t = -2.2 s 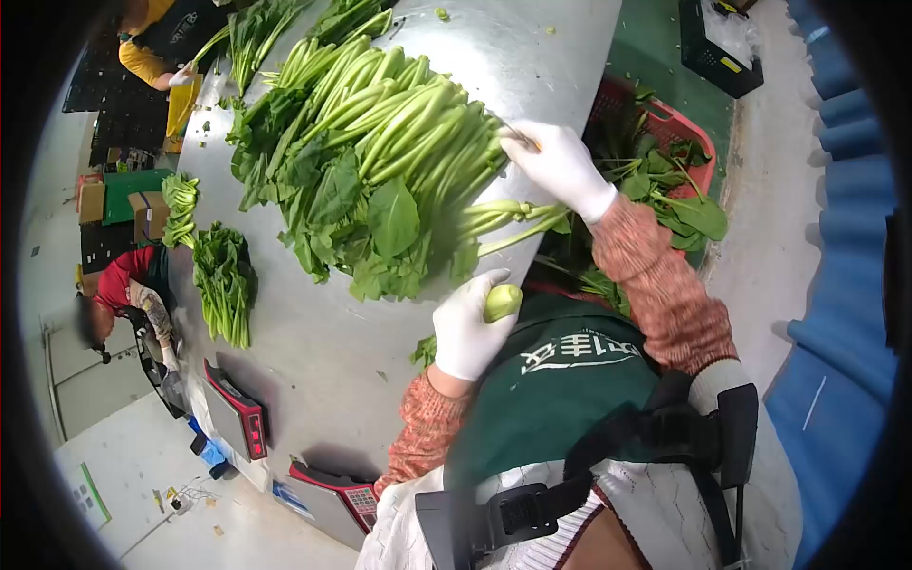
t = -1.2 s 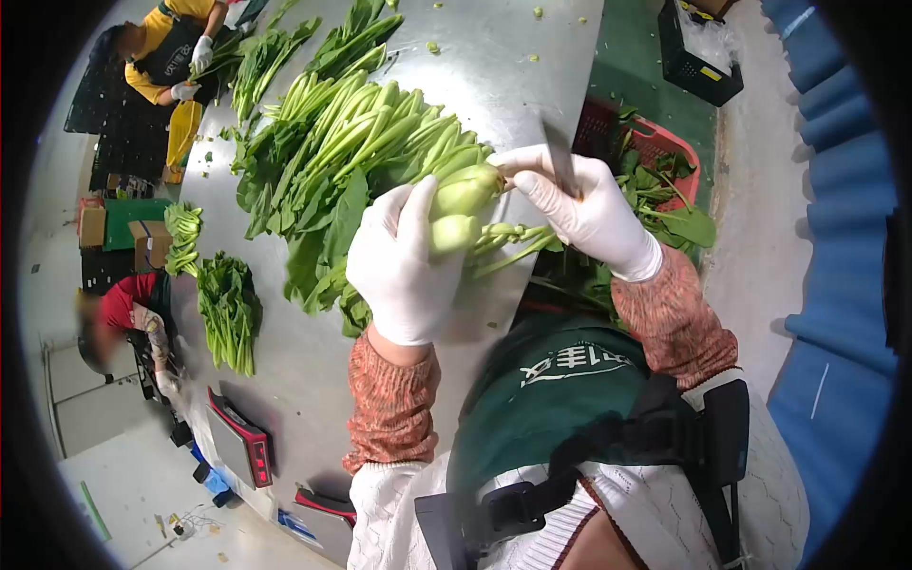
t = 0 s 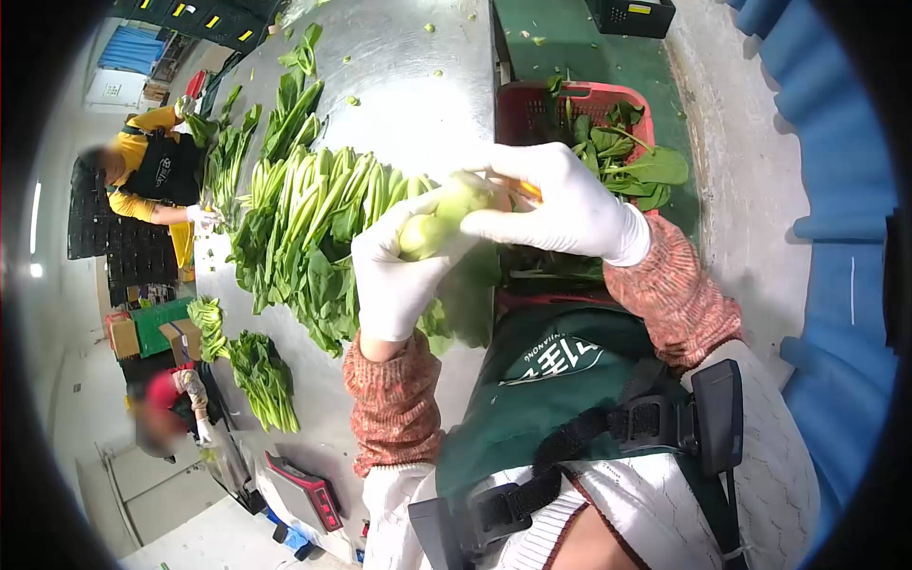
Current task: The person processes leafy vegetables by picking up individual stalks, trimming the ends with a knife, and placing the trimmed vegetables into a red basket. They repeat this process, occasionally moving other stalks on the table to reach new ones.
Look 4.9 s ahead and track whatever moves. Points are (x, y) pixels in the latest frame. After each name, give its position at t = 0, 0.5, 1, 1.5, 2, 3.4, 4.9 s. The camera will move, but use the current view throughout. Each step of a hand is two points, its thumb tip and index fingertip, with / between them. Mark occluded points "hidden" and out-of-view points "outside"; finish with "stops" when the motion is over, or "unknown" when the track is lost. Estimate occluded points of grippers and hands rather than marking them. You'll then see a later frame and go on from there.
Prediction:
orange-handled knife: (519, 187) (544, 133) (466, 161) (409, 193) (457, 147) (520, 197) (528, 186)
bunch of leafy greens: (445, 235) (385, 268) (408, 272) (405, 265) (316, 359) (450, 273) (330, 383)
left hand: (462, 238)/(445, 197) (354, 234)/(359, 202) (405, 255)/(407, 197) (414, 239)/(406, 212) (240, 393)/(233, 364) (461, 289)/(450, 243) (311, 433)/(312, 423)
right hand: (481, 231)/(454, 166) (506, 144)/(497, 100) (426, 241)/(403, 207) (408, 220)/(408, 194) (456, 166)/(458, 145) (545, 196)/(532, 174) (517, 200)/(512, 178)

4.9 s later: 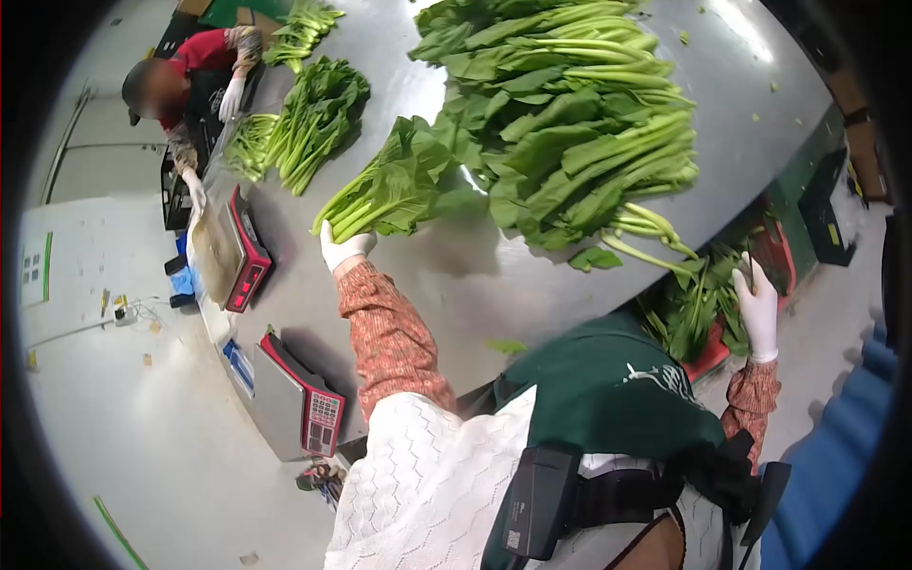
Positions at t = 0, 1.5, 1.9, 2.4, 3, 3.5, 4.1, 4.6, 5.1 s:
orange-handled knife: (751, 276) (744, 183) (742, 261) (790, 314) (763, 196) (759, 187) (749, 277) (800, 328) (751, 325)
bunch of leafy greens: (388, 188) (356, 155) stops
bunch of leafy greens: hidden (690, 165) (723, 245) (740, 297) (644, 220) (683, 194) (737, 269) (771, 302) (731, 296)
left hand: (322, 220)/(331, 210) (700, 184)/(703, 152) (734, 262)/(741, 236) (740, 306)/(746, 287) (665, 228)/(661, 219) (687, 195)/(698, 157) (738, 269)/(768, 247) (758, 319)/(782, 288) (721, 314)/(739, 288)
right hand: (738, 274)/(746, 255) (722, 162)/(716, 163) (740, 267)/(747, 231) (784, 293)/(775, 272) (754, 192)/(753, 184) (729, 172)/(722, 160) (756, 276)/(768, 246) (787, 320)/(792, 289) (741, 323)/(762, 290)

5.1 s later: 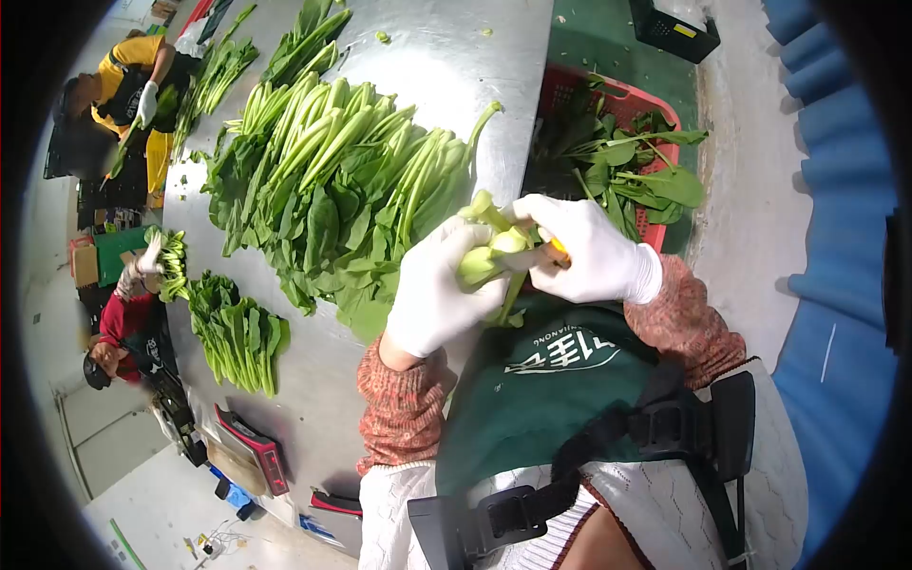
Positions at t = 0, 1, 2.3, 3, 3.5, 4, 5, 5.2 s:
orange-handled knife: (539, 255) (449, 125) (514, 143) (439, 156) (509, 223) (586, 203) (489, 174) (494, 174)
bunch of leafy greens: (487, 256) (316, 286) (300, 329) (323, 281) (440, 270) (359, 257) (254, 343) (257, 333)
left hand: (497, 275)/(492, 240) (347, 269)/(327, 254) (312, 316)/(299, 302) (355, 266)/(336, 248) (460, 261)/(445, 238) (243, 289)/(244, 261) (237, 402)/(253, 391) (242, 379)/(264, 371)
right hand: (528, 261)/(516, 218) (415, 145)/(421, 146) (512, 150)/(501, 125) (401, 191)/(410, 177) (502, 218)/(487, 198) (544, 204)/(528, 203) (470, 189)/(467, 192) (474, 186)/(470, 188)

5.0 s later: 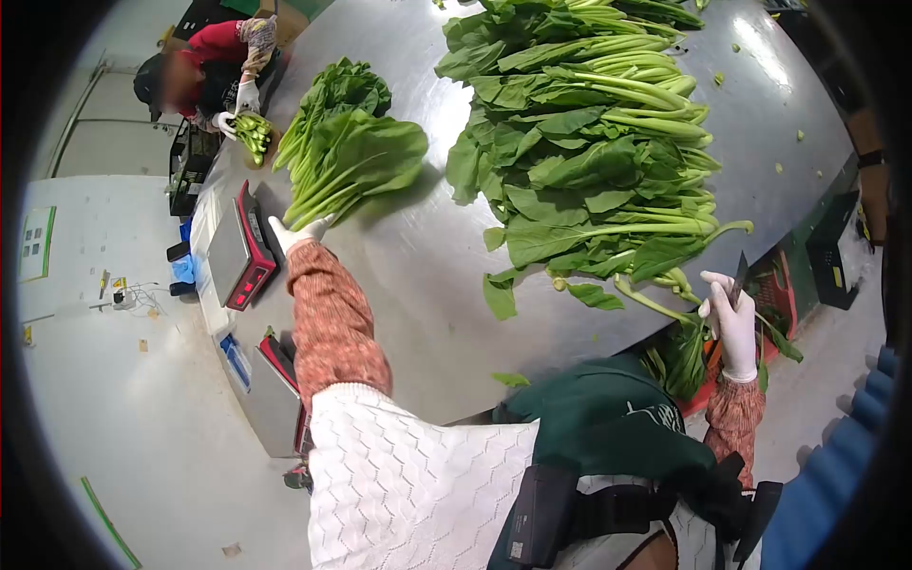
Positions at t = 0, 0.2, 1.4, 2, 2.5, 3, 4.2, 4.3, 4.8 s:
orange-handled knife: (735, 291) (735, 292) (756, 319) (756, 316) (752, 334) (758, 330) (739, 346) (752, 360) (734, 231)
bunch of leafy greens: (349, 168) (365, 164) stops
thick leafy green stalk: hidden hidden (714, 270) (718, 303) (702, 322) (706, 330) (510, 283) (511, 282) (507, 261)
loose stems and leaves: (653, 291) (653, 291) hidden hidden hidden hidden (696, 325) (716, 329) (726, 364)
left hand: (281, 211)/(305, 211) (311, 195)/(336, 203) (712, 273)/(716, 236) (722, 316)/(722, 280) (698, 328)/(691, 302) (706, 324)/(713, 293) (327, 232)/(351, 211) (339, 228)/(363, 215) (508, 206)/(504, 208)
right hand: (716, 284)/(705, 278) (718, 284)/(709, 277) (754, 323)/(764, 297) (744, 316)/(737, 304) (739, 336)/(744, 311) (755, 319)/(766, 299) (715, 328)/(716, 315) (743, 350)/(745, 335) (734, 244)/(733, 221)

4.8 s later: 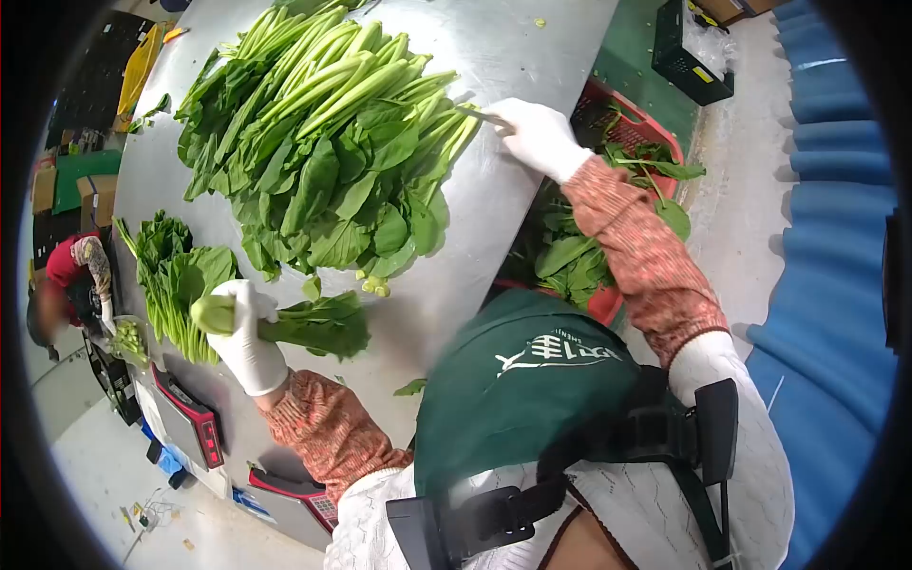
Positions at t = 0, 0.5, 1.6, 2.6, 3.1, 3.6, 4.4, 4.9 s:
orange-handled knife: (499, 121) (574, 152) (675, 201) (486, 115) (608, 145) (640, 180) (371, 49) (499, 82)
thick leafy green stalk: (271, 322) (285, 315) (416, 343) (261, 341) (228, 363) (241, 371) (239, 343) (250, 342)
thin leafy green stalk: (439, 164) (457, 183) (586, 210) hidden hidden hidden hidden hidden
long leafy green stalk: hidden hidden hidden (340, 156) (400, 131) (463, 144) (295, 114) hidden
left hand: (242, 287)/(242, 289) (288, 283)/(283, 281) (416, 299)/(410, 281) (185, 391)/(184, 386) (208, 321)/(191, 311) (217, 332)/(205, 319) (230, 310)/(216, 302) (242, 309)/(228, 300)
right hand: (507, 132)/(491, 113) (539, 149)/(533, 153) (660, 197)/(659, 188) (445, 133)/(449, 125) (564, 140)/(560, 158) (601, 182)/(594, 191) (345, 73)/(369, 42) (453, 89)/(458, 91)

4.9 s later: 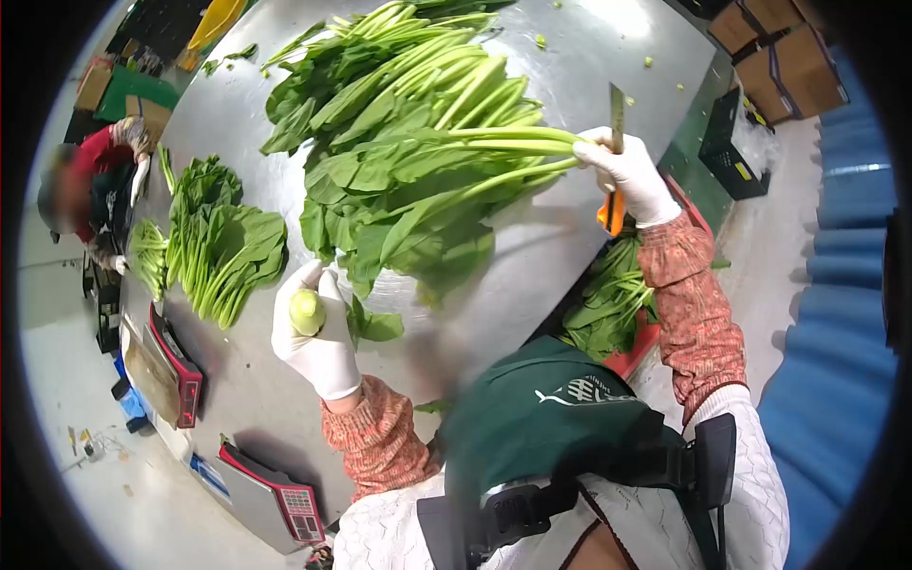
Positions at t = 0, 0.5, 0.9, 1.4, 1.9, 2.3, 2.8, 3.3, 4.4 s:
orange-handled knife: (616, 154) (726, 244) (715, 273) (648, 286) (726, 304) (704, 298) (599, 170) (527, 134) (603, 155)
thick leafy green stalk: (325, 315) (381, 314) (583, 336) (618, 332) (643, 305) (622, 309) (376, 314) (347, 288) (393, 310)
long leafy green stalk: (456, 164) (563, 206) (620, 278) (626, 278) (664, 358) (653, 330) (405, 299) (365, 279) (414, 296)
left hand: (326, 279)/(314, 265) (392, 272)/(380, 253) (586, 310)/(619, 282) (623, 310)/(646, 289) (672, 330)/(674, 289) (631, 308)/(638, 284) (297, 279)/(289, 242) (309, 267)/(301, 236) (398, 281)/(378, 244)
right hand: (580, 147)/(578, 149) (703, 231)/(696, 219) (673, 286)/(675, 253) (654, 280)/(652, 254) (693, 329)/(686, 275) (678, 328)/(689, 314) (600, 195)/(599, 165) (482, 156)/(466, 119) (570, 150)/(563, 140)

